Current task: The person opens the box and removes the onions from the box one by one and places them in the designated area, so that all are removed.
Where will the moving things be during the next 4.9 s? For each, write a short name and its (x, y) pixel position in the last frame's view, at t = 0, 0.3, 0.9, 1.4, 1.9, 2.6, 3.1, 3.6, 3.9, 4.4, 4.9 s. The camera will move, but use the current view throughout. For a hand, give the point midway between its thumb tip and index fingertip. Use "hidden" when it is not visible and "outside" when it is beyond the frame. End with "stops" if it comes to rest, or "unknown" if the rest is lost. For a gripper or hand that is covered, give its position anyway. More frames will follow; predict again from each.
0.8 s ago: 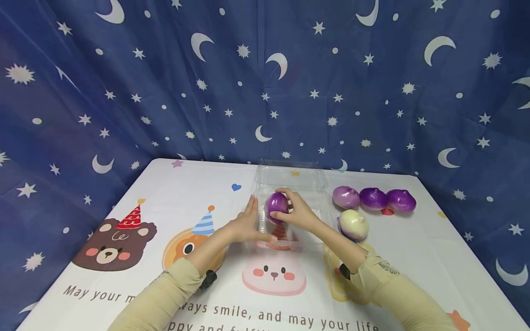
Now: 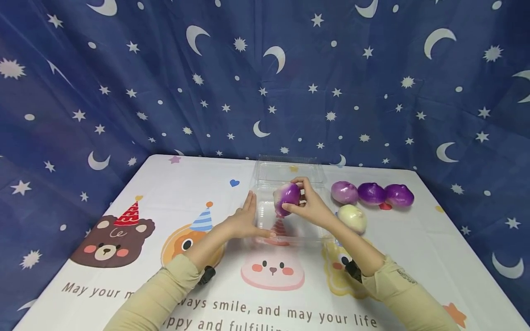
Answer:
purple and white onion: (287, 199) (295, 193) (313, 190) (331, 197) (336, 212) (360, 217) (379, 214) (382, 212) (383, 211) (383, 214) (382, 217)
right hand: (287, 194) (295, 189) (316, 189) (331, 201) (338, 213) (360, 215) (377, 213) (381, 213) (383, 213) (383, 215) (382, 219)

